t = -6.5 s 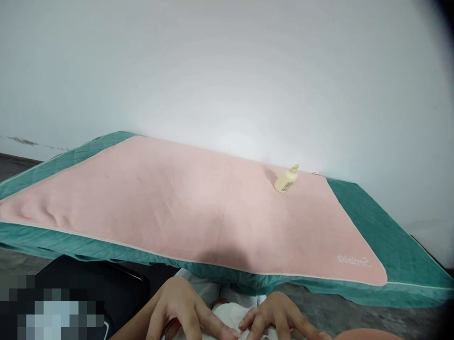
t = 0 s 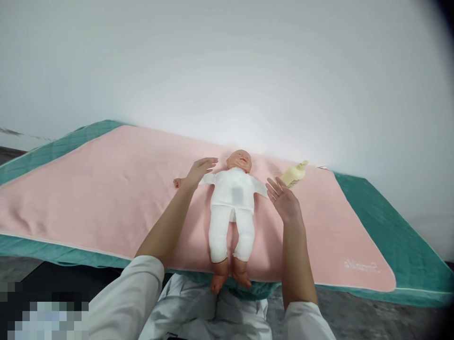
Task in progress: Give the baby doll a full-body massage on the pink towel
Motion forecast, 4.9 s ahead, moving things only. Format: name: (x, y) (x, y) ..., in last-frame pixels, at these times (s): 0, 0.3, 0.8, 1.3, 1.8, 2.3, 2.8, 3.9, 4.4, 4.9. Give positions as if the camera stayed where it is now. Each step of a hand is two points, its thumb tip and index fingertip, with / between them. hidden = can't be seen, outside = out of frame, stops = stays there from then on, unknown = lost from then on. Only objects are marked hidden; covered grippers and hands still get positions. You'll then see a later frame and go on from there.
left hand: (214, 160)/(218, 161) (239, 163)/(238, 154) (238, 169)/(234, 157) (232, 152)/(230, 148) (237, 148)/(235, 149) (237, 152)/(233, 151) (237, 154)/(233, 151) (233, 151)/(232, 150) (236, 151)/(232, 151) (236, 153)/(232, 151)
right hand: (280, 186)/(276, 178) (255, 172)/(257, 164) (245, 171)/(252, 162) (251, 159)/(253, 158) (245, 152)/(244, 153) (243, 154)/(244, 154) stops

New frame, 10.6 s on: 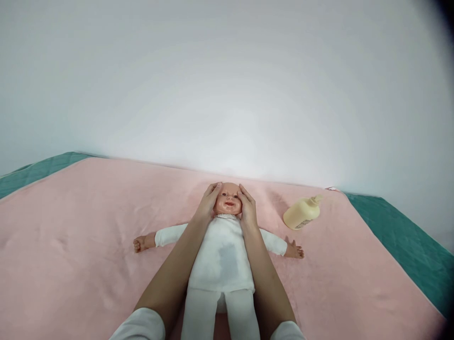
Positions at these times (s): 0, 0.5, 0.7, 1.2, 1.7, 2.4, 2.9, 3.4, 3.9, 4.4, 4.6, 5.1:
left hand: (222, 183)/(222, 185) (226, 188)/(222, 184) (226, 188)/(222, 184) (225, 187)/(222, 184) (224, 188)/(221, 184) (223, 185)/(222, 184) (228, 191)/(222, 184) (226, 190)/(222, 185) (224, 188)/(222, 184) (221, 185)/(221, 184) (223, 184)/(222, 184) (227, 189)/(221, 184)

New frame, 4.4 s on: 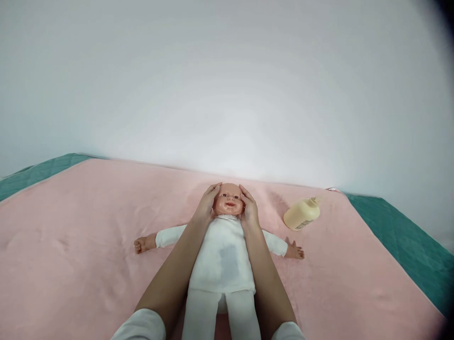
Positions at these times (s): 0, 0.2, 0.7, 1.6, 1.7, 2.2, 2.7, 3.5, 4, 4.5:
left hand: (221, 186)/(221, 184) (223, 185)/(223, 185) (227, 190)/(222, 185) (225, 189)/(222, 185) (224, 190)/(222, 185) (221, 189)/(221, 184) (218, 184)/(220, 182) (229, 211)/(218, 187) (229, 211)/(218, 187) (224, 209)/(219, 187)
right hand: (239, 194)/(239, 187) (240, 193)/(239, 186) (235, 192)/(238, 186) (238, 195)/(239, 186) (238, 195)/(239, 186) (238, 194)/(239, 186) (229, 213)/(242, 185) (230, 214)/(245, 191) (231, 212)/(245, 191) (236, 210)/(246, 190)

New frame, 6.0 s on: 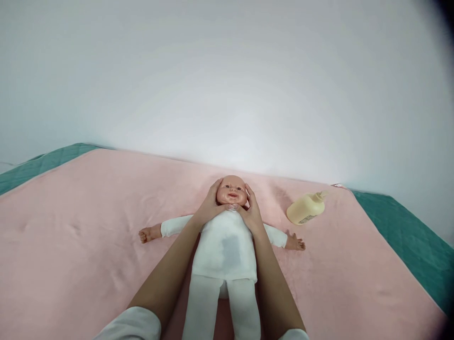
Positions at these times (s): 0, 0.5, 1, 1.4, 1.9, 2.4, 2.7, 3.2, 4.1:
left hand: (233, 205)/(221, 180) (231, 201)/(221, 180) (225, 198)/(220, 180) (228, 203)/(220, 180) (234, 204)/(220, 180) (229, 200)/(220, 180) (227, 198)/(220, 180) (225, 197)/(220, 180) (231, 204)/(221, 180)
right hand: (233, 203)/(246, 184) (238, 202)/(247, 184) (244, 200)/(247, 185) (240, 204)/(247, 185) (234, 203)/(246, 184) (239, 200)/(248, 183) (242, 200)/(249, 184) (245, 199)/(248, 184) (234, 205)/(247, 185)

